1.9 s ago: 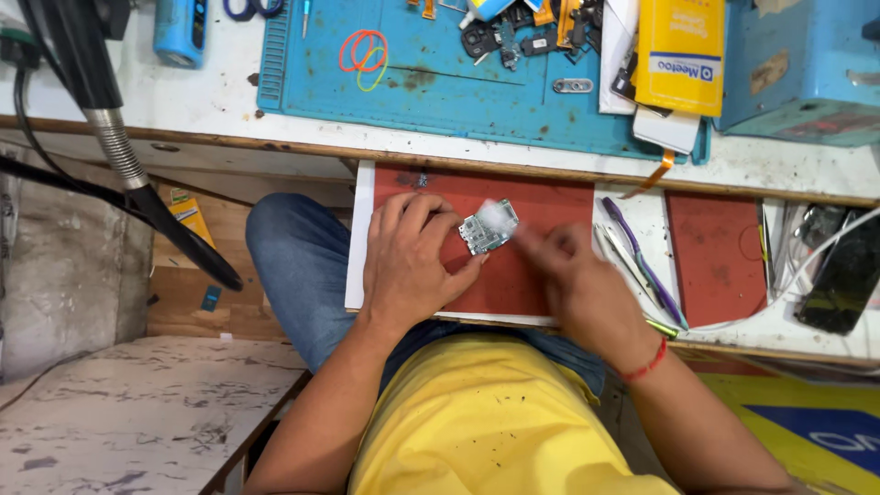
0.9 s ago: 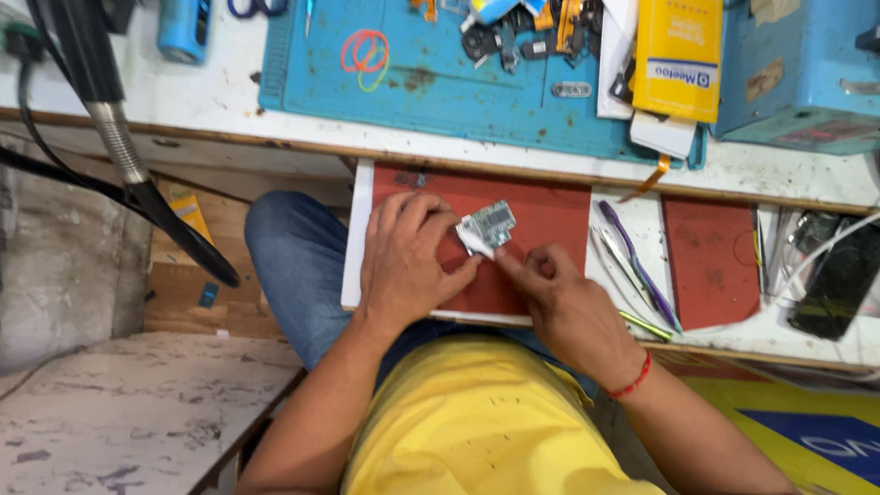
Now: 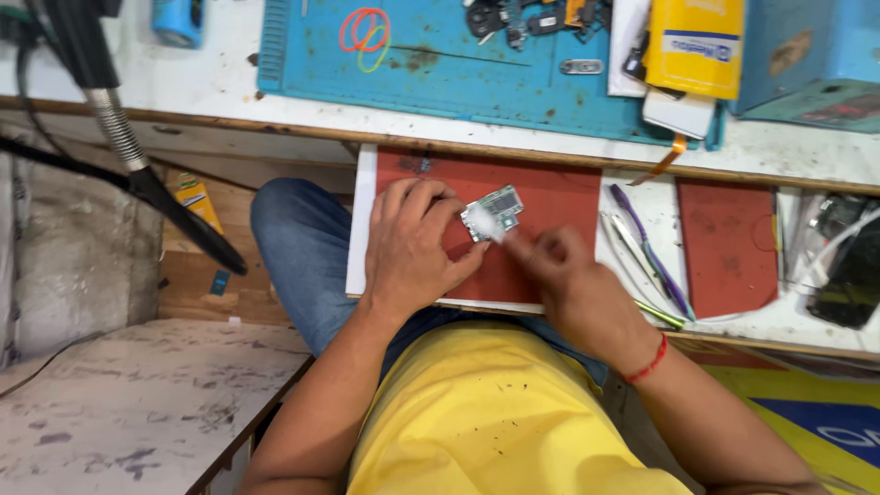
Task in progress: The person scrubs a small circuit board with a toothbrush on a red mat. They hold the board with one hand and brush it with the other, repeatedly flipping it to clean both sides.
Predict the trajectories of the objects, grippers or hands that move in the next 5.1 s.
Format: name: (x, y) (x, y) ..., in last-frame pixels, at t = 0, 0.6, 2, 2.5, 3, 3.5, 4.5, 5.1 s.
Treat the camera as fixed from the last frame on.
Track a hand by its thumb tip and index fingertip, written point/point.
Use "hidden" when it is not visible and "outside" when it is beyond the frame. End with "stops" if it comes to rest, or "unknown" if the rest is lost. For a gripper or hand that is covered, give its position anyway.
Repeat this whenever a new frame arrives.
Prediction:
white toothbrush: (498, 234) (531, 198) (530, 200) (532, 204) (505, 235) (493, 240) (509, 225) (503, 235)
right hand: (549, 272)/(508, 230) (569, 256)/(541, 208) (565, 253)/(537, 207) (571, 258)/(542, 209) (555, 280)/(509, 228) (545, 282)/(510, 237) (561, 276)/(523, 227) (562, 280)/(516, 234)

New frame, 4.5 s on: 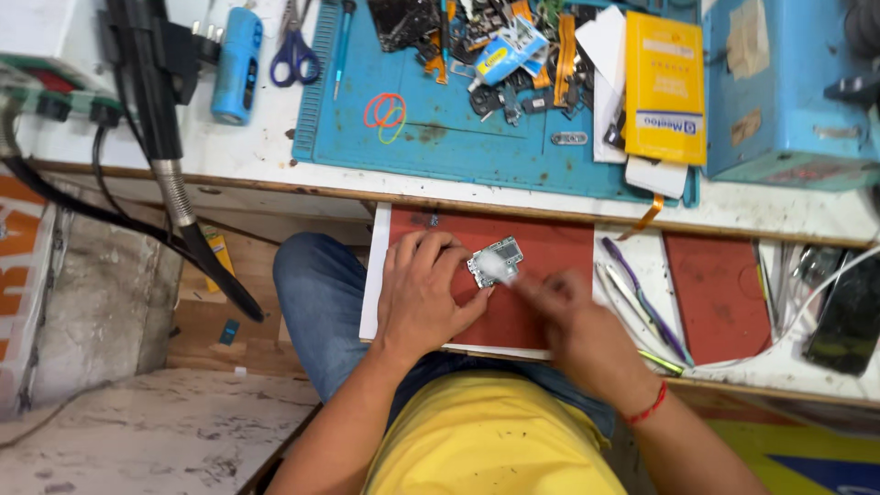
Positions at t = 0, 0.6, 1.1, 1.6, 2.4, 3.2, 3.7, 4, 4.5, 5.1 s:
white toothbrush: (506, 276) (500, 286) (502, 277) (500, 279) (510, 281) (512, 271) (522, 257) (509, 292) (519, 274) (498, 289)
right hand: (556, 324)/(519, 278) (556, 328)/(512, 284) (556, 321)/(520, 281) (538, 314)/(509, 275) (556, 329)/(520, 282) (557, 320)/(521, 274) (556, 309)/(531, 266) (555, 338)/(520, 293) (564, 327)/(524, 281) (553, 333)/(512, 291)

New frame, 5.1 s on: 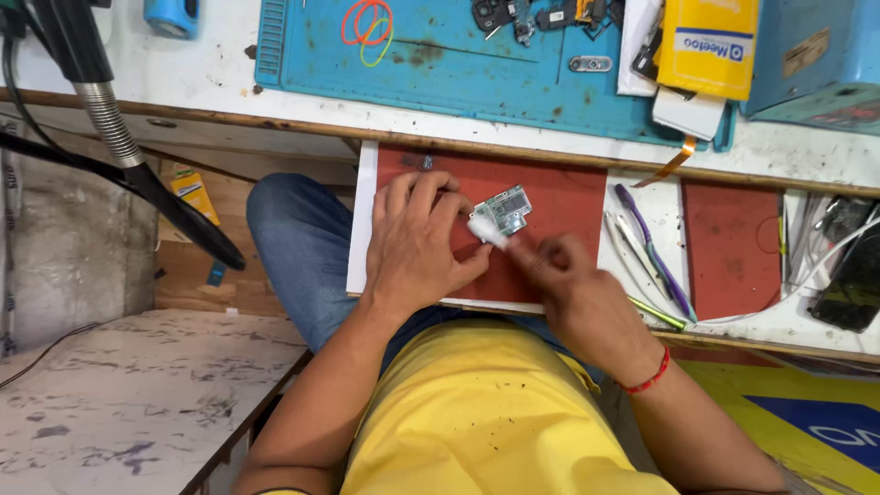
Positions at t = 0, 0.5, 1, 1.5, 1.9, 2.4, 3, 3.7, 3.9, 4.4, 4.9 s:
white toothbrush: (499, 239) (513, 239) (530, 214) (517, 231) (518, 230) (515, 231) (522, 244) (502, 231) (490, 244) (502, 240) (521, 221)
left hand: (485, 252)/(465, 215) (504, 255)/(476, 196) (488, 258)/(471, 215) (486, 256)/(470, 218) (489, 257)/(473, 217) (487, 252)/(467, 214) (492, 251)/(471, 200) (480, 250)/(466, 211) (478, 252)/(464, 211) (482, 256)/(463, 219) (485, 248)/(465, 208)
right hand: (557, 286)/(515, 241) (559, 291)/(526, 242) (572, 273)/(543, 225) (565, 289)/(527, 238) (558, 278)/(529, 237) (567, 283)/(526, 232) (561, 291)/(529, 241) (549, 286)/(514, 238) (533, 282)/(503, 245) (562, 277)/(516, 243) (575, 262)/(534, 223)

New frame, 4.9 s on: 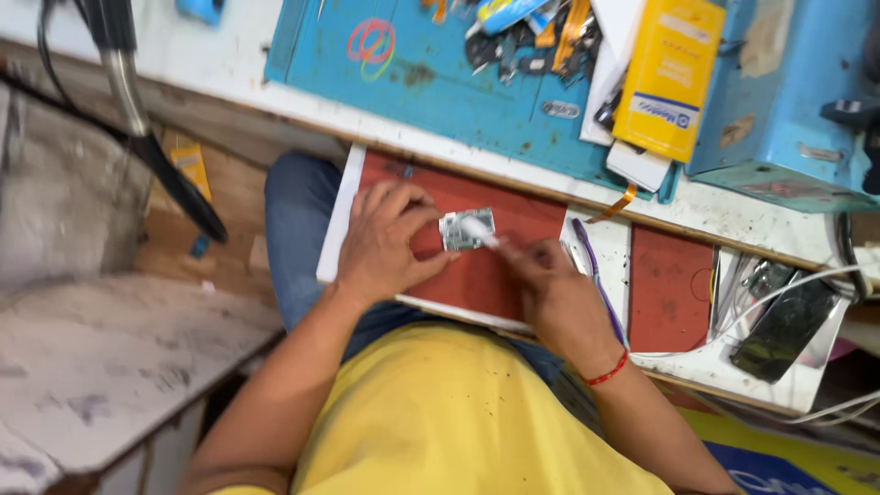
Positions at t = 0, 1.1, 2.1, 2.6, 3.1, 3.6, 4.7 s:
white toothbrush: (490, 239) (461, 242) (471, 243) (459, 241) (504, 234) (489, 226) (476, 242)
right hand: (532, 285)/(500, 243) (490, 291)/(469, 245) (504, 292)/(479, 251) (484, 280)/(468, 239) (519, 277)/(511, 239) (512, 281)/(496, 236) (509, 297)/(488, 249)

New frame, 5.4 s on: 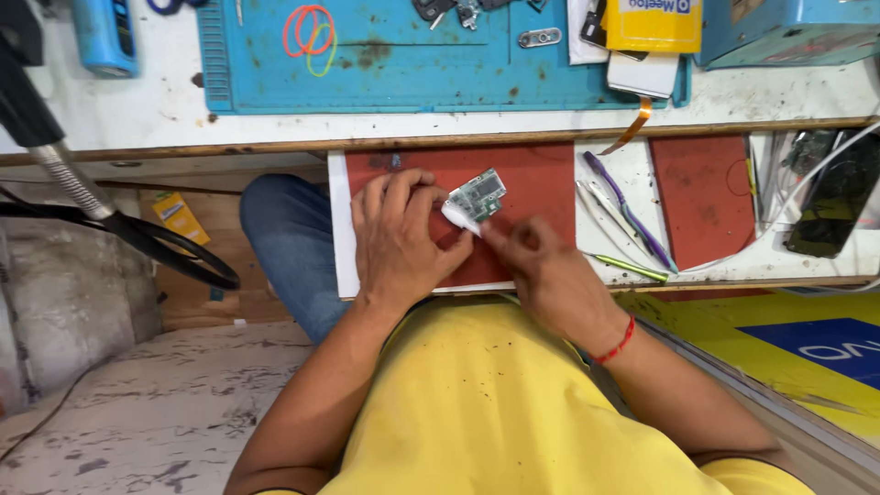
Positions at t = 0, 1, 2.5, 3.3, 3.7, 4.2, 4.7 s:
small green circuit board: (474, 198) (474, 204) (475, 220) stops
white toothbrush: (472, 226) (483, 222) (511, 209) (482, 236) (492, 210) (497, 226) (486, 211)
left hand: (465, 236)/(442, 205) (465, 238)/(440, 202) (467, 240)/(436, 212) (463, 255)/(434, 216) (469, 237)/(429, 206) (515, 297)/(496, 258) (624, 440)/(618, 389)
right hand: (519, 264)/(486, 228) (533, 259)/(495, 223) (546, 254)/(523, 215) (534, 268)/(500, 234) (535, 252)/(503, 215) (532, 264)/(502, 226) (521, 245)/(502, 219)

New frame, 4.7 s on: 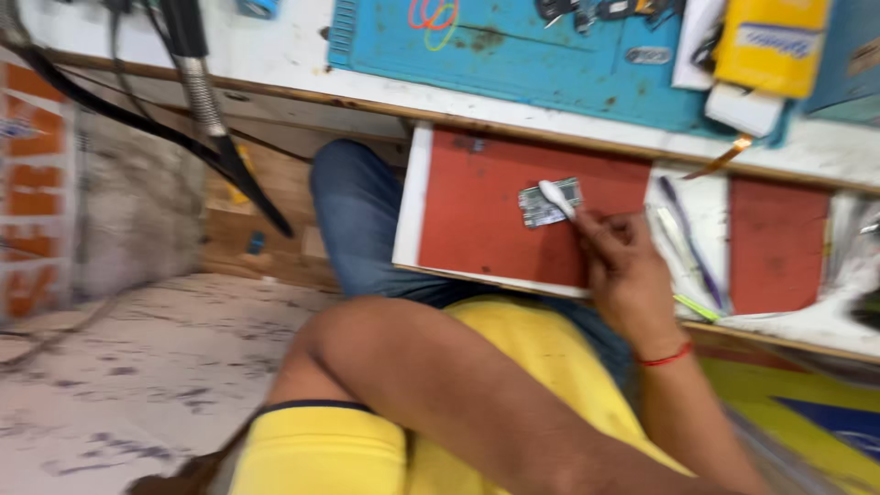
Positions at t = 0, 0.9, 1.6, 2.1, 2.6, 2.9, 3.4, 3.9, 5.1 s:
white toothbrush: (565, 206) (565, 217) (571, 221) (558, 224) (561, 231) (601, 190) (589, 200) (578, 203) (573, 213)
left hand: (672, 430)/(672, 388) (569, 253)/(554, 190) (548, 237)/(539, 195) (548, 236)/(537, 195) (539, 236)/(532, 194) stops
right hand: (591, 247)/(579, 216) (599, 264)/(577, 223) (608, 261)/(589, 216) (609, 269)/(588, 220) (600, 267)/(578, 222) (615, 263)/(593, 214) (608, 258)/(591, 214) (606, 260)/(589, 211) (603, 268)/(579, 223)

